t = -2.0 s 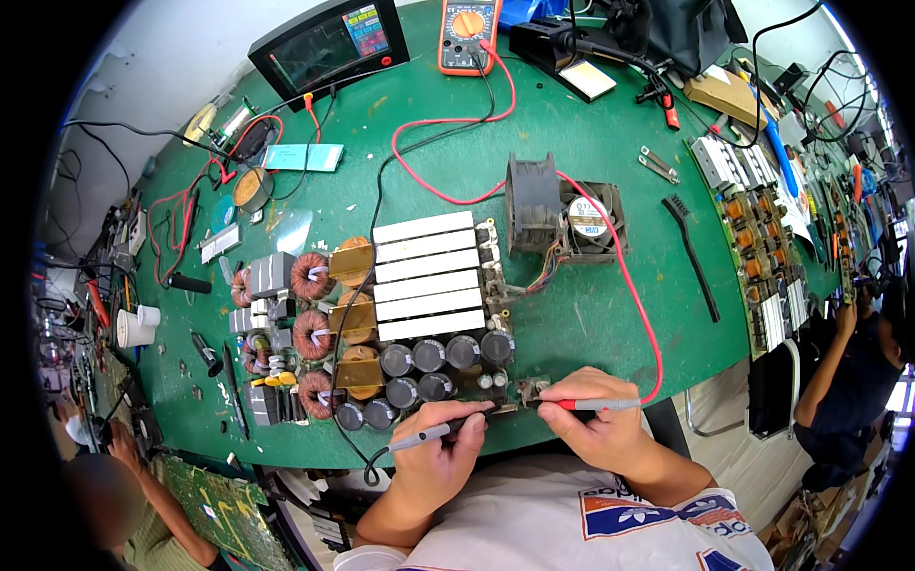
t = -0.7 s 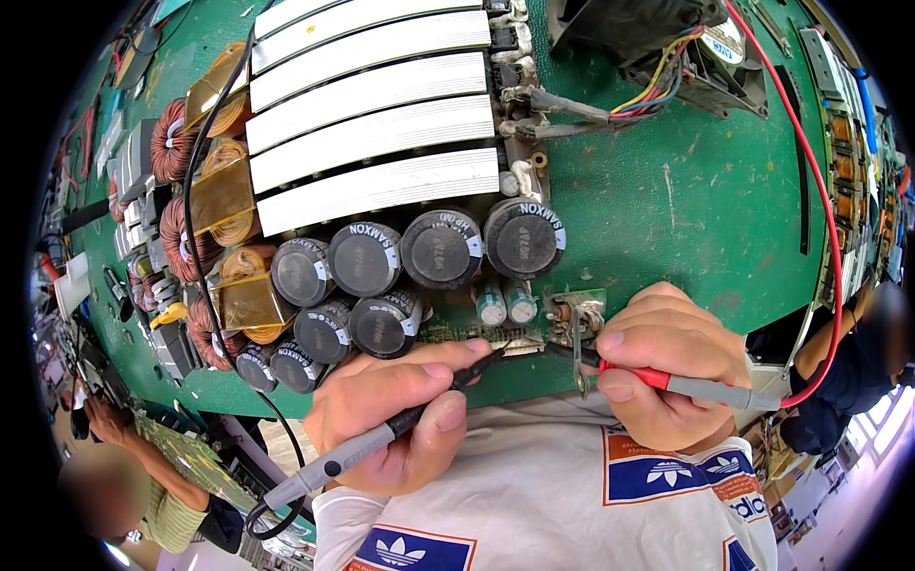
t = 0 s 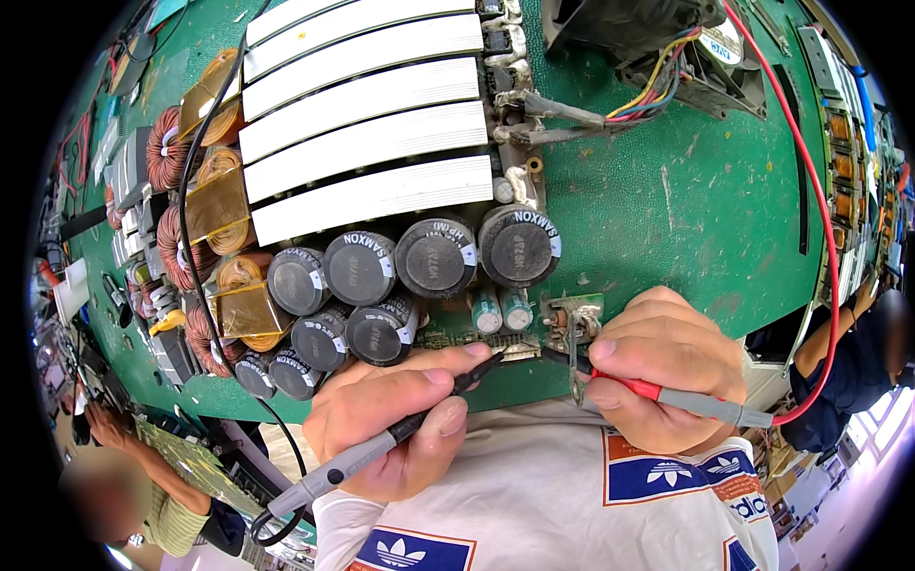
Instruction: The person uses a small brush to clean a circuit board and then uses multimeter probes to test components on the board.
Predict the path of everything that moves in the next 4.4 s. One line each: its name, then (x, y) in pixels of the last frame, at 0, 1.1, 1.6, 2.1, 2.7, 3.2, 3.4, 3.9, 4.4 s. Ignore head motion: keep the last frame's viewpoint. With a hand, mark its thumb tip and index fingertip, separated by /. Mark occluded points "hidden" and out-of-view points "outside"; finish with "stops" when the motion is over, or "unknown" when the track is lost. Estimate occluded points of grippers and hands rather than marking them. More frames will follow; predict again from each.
black and grey multimeter probe: (386, 440) (405, 348) (438, 343) (439, 368) (431, 377) (431, 376) (436, 368) (407, 366) (392, 406)
red and grey multimeter probe: (661, 393) (684, 363) hidden hidden hidden hidden hidden hidden (695, 369)
left hand: (468, 395)/(424, 372) (483, 329)/(473, 318) (502, 339)/(487, 330) (506, 357)/(494, 339) (499, 361)/(492, 345) (497, 363)/(491, 346) (498, 360)/(485, 345) (489, 345)/(473, 336) (463, 374)/(433, 353)
right hand: (571, 386)/(592, 357) (635, 371)/(648, 357) unknown

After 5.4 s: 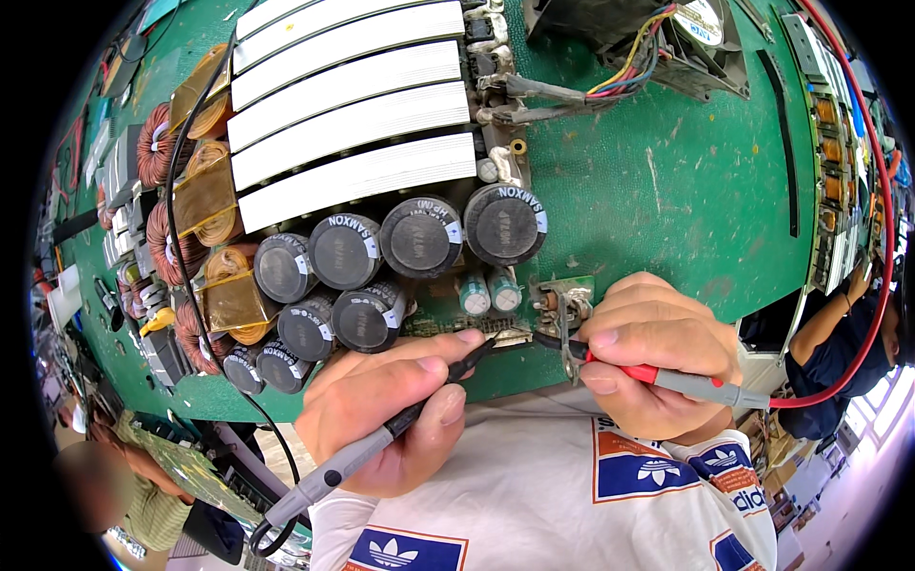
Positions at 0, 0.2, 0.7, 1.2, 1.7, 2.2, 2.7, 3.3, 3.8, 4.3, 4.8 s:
black and grey multimeter probe: (382, 435) (381, 436) (378, 441) (400, 403) (395, 383) (385, 424) (404, 489) (447, 484) (443, 483) (429, 465) (368, 457)
red and grey multimeter probe: (655, 375) (654, 375) (656, 384) (629, 364) (623, 348) (648, 372) (691, 366) (668, 373) (672, 374) (674, 372) (657, 383)
left hand: (459, 399)/(408, 356) (460, 399)/(407, 357) (466, 409)/(403, 363) (457, 360)/(432, 352) (453, 346)/(435, 340) (459, 375)/(420, 357) (457, 493)/(400, 450) (491, 492)/(446, 458) (495, 493)/(446, 463) (464, 485)/(414, 444) (438, 450)/(383, 387)
right hand: (566, 370)/(594, 344) (563, 371)/(595, 342) (562, 378)/(593, 350) (553, 355)/(587, 339) (551, 344)/(582, 325) (563, 361)/(587, 342) (609, 375)/(631, 334) (598, 401)/(612, 333) (598, 398)/(611, 338) (580, 390)/(605, 344) (579, 394)/(593, 343)

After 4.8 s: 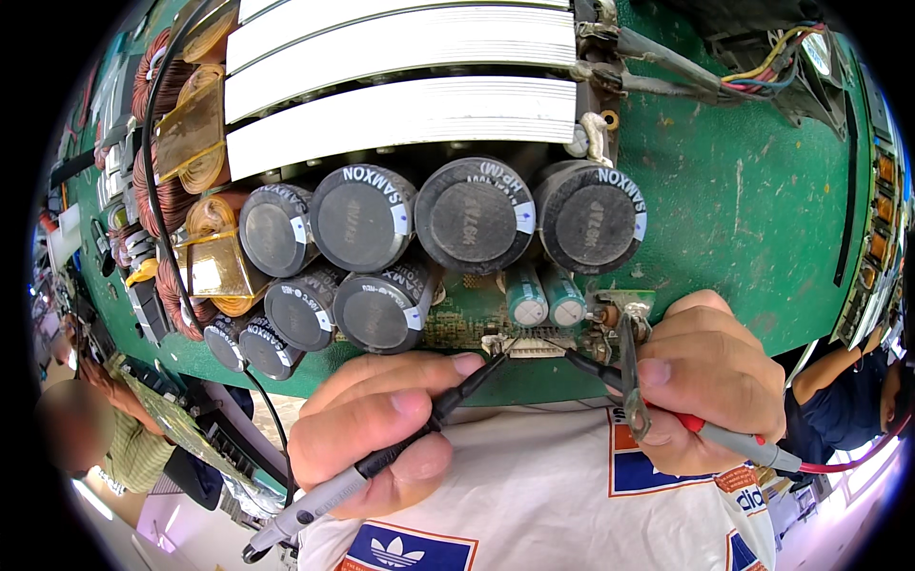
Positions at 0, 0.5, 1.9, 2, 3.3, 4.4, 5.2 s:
black and grey multimeter probe: (365, 470) (361, 458) (360, 442) (356, 442) (358, 437) (444, 399) (467, 354)
red and grey multimeter probe: (701, 427) (701, 425) (693, 425) (693, 425) (683, 431) (619, 441) hidden
left hand: (447, 470)/(391, 387) (450, 469)/(383, 371) (441, 425)/(378, 347) (440, 423)/(378, 347) (438, 412)/(385, 349) (516, 356)/(494, 358) (532, 342)/(505, 340)
right hand: (612, 419)/(646, 371) (618, 422)/(648, 370) (613, 411)/(639, 372) (613, 411)/(638, 372) (607, 402)/(629, 378) (565, 395)/(585, 398) unknown

